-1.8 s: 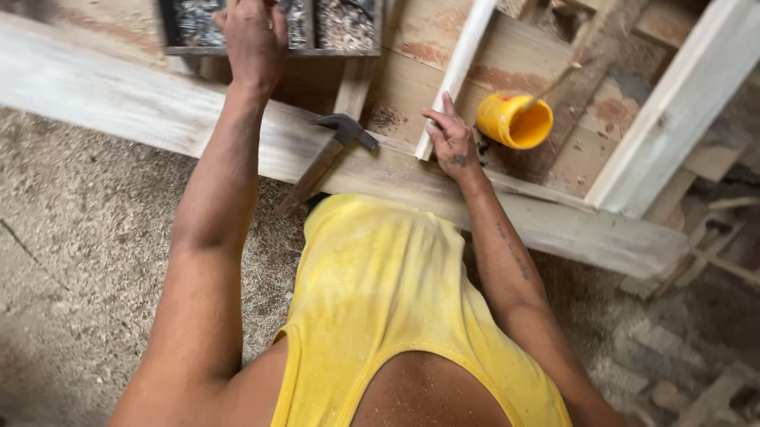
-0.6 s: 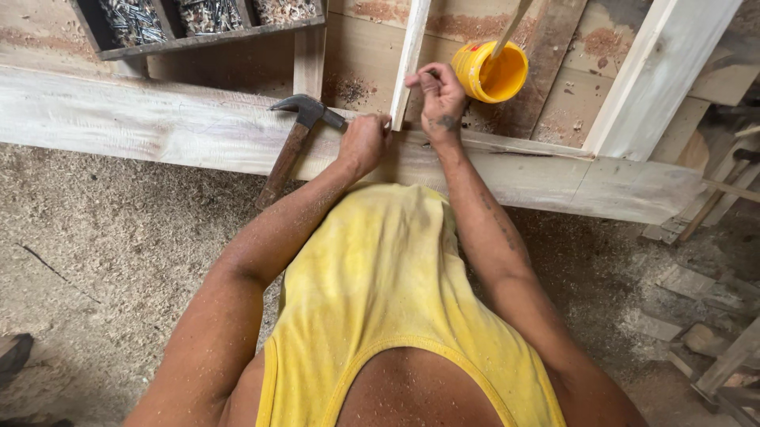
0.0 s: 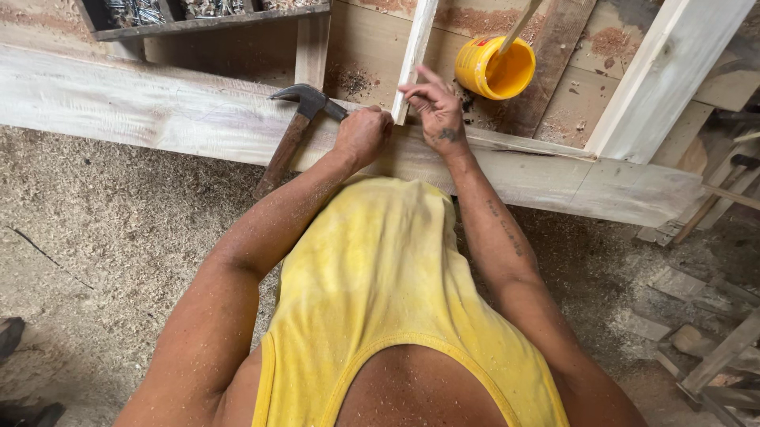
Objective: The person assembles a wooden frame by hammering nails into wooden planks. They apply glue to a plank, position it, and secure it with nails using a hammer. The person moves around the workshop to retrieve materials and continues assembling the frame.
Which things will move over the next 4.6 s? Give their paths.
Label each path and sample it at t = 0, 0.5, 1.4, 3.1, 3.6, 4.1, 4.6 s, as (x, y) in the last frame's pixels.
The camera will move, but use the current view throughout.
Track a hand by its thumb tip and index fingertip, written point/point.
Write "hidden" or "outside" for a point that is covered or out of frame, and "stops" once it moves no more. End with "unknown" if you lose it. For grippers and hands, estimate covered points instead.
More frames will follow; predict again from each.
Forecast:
claw hammer with wooden handle: (293, 133) (298, 127) (382, 74) hidden (385, 81) (334, 108) (310, 181)
short pale wooden slat: (416, 50) (409, 61) (400, 103) (407, 77) (413, 28) (409, 51) (423, 62)
left hand: (386, 127)/(385, 131) (302, 156)/(278, 129) (366, 113)/(371, 54) (370, 60)/(373, 49) (365, 89)/(379, 60) (323, 131)/(303, 117) (354, 116)/(352, 103)
right hand: (407, 99)/(405, 100) (395, 108)/(394, 111) (396, 107)/(397, 107) (399, 109)/(408, 109) (404, 99)/(411, 98) (390, 114)/(397, 102) (415, 135)/(434, 91)

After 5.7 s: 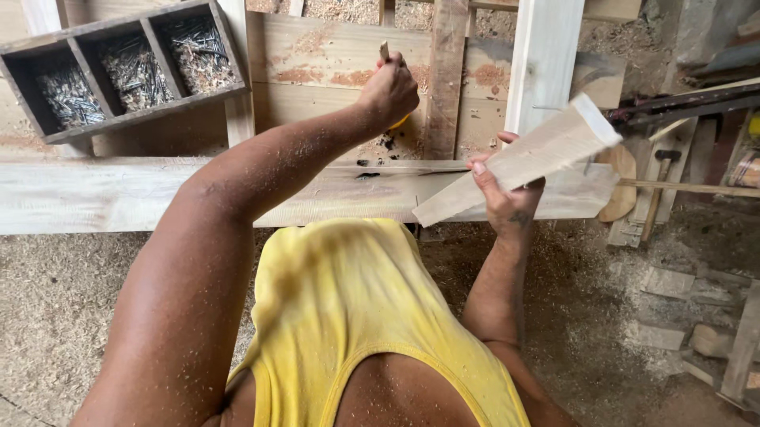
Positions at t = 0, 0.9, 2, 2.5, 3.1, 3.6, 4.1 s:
short pale wooden slat: (522, 160) (494, 159) (470, 151) (477, 152) (476, 152) (473, 157) (544, 141)
wooden glue stick: (385, 53) (336, 77) (378, 141) (376, 94) (378, 91) (394, 130) (383, 61)
left hand: (391, 96)/(385, 91) (332, 78)/(317, 83) (327, 156)/(378, 134) (341, 124)/(379, 101) (355, 118)/(388, 107) (357, 125)/(406, 109) (333, 98)/(358, 74)
right hand: (481, 162)/(496, 140) (478, 149)/(500, 125) (468, 146)/(480, 113) (465, 151)/(476, 124) (466, 149)/(478, 119) (471, 148)/(480, 121) (493, 150)/(482, 134)

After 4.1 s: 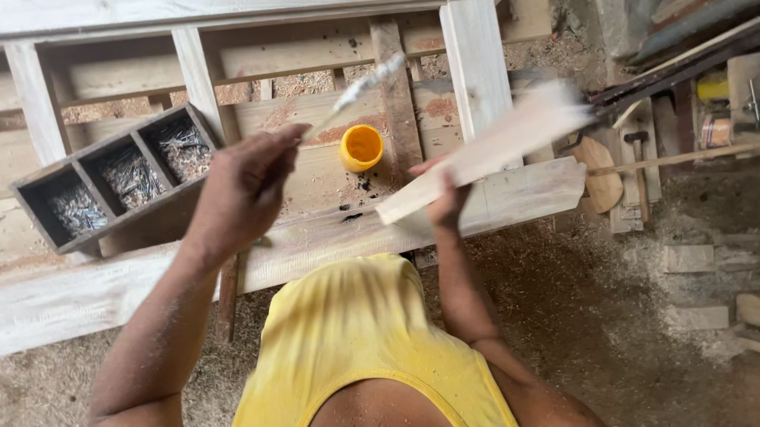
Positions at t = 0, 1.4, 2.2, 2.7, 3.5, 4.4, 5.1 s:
short pale wooden slat: (487, 151) (493, 153) (497, 162) (502, 156) (492, 146) (490, 132) (460, 132)
wooden glue stick: (327, 119) (374, 160) (380, 179) (382, 182) (385, 195) (359, 202) (336, 150)
left hand: (292, 156)/(308, 133) (327, 179)/(363, 165) (350, 196)/(371, 181) (358, 216)/(385, 196) (358, 219)/(378, 196) (322, 213)/(344, 197) (303, 184)/(327, 154)
right hand: (446, 169)/(435, 158) (526, 144)/(515, 127) (523, 145)/(512, 130) (533, 146)/(528, 129) (522, 125)/(507, 110) (542, 121)/(528, 104) (455, 160)/(447, 150)

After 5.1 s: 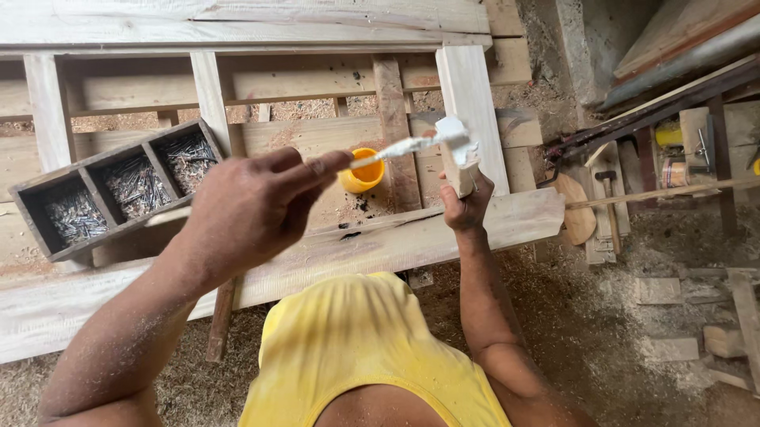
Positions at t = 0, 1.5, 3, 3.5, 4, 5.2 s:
short pale wooden slat: (458, 157) (419, 180) (420, 164) stops
yellow glue jar: (362, 171) (362, 171) (334, 184) (324, 178) (319, 172) (321, 169)
wooden glue stick: (356, 163) (313, 224) (296, 212) (313, 227) (301, 202) (302, 208)
left hand: (325, 192)/(348, 166) (313, 237)/(310, 222) (302, 216)/(300, 202) (310, 244)/(310, 224) (304, 225)/(302, 215) (291, 224)/(298, 209)
right hand: (452, 183)/(445, 174) (385, 175)/(407, 139) (318, 198)/(336, 161) (321, 195)/(328, 156) (318, 191)/(327, 149) (319, 187)/(327, 146)

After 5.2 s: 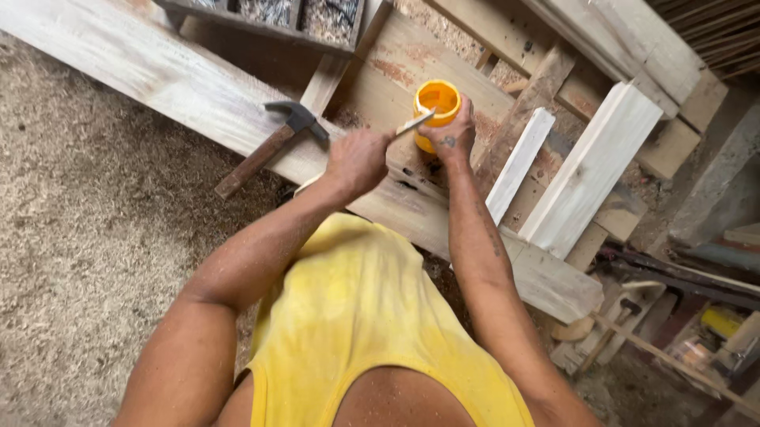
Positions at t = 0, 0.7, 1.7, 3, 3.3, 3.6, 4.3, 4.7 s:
yellow glue jar: (436, 111) (439, 109) (504, 347) outside outside outside outside outside
wooden glue stick: (394, 133) (390, 121) (447, 274) outside outside outside (708, 330) (685, 328)
left hand: (374, 139)/(388, 131) (369, 136)/(392, 121) (402, 301)/(443, 313) outside outside outside (759, 424)/outside outside
right hand: (415, 125)/(453, 94) (422, 125)/(458, 92) (476, 325)/(524, 370) outside outside outside outside outside

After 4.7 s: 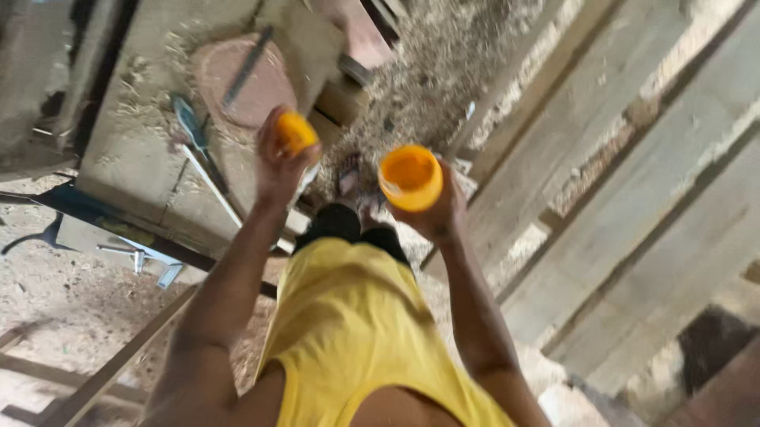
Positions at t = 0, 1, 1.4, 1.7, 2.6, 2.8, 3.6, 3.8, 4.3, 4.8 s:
yellow glue jar: (411, 179) (381, 181) (358, 104) (421, 127) (176, 8) (200, 27) hidden hidden hidden hidden
yellow jar lid: (296, 134) (376, 135) (344, 42) (375, 54) hidden hidden hidden hidden hidden hidden
left hand: (317, 147)/(284, 109) (374, 159)/(403, 116) (349, 57)/(371, 30) (403, 104)/(410, 35) outside outside (469, 385)/(472, 380) (439, 400)/(442, 395) outside outside
right hand: (370, 224)/(400, 155) (358, 189)/(382, 133) (347, 168)/(384, 103) (443, 160)/(454, 111) (354, 204)/(380, 197) (358, 215)/(383, 210) outside outside outside outside

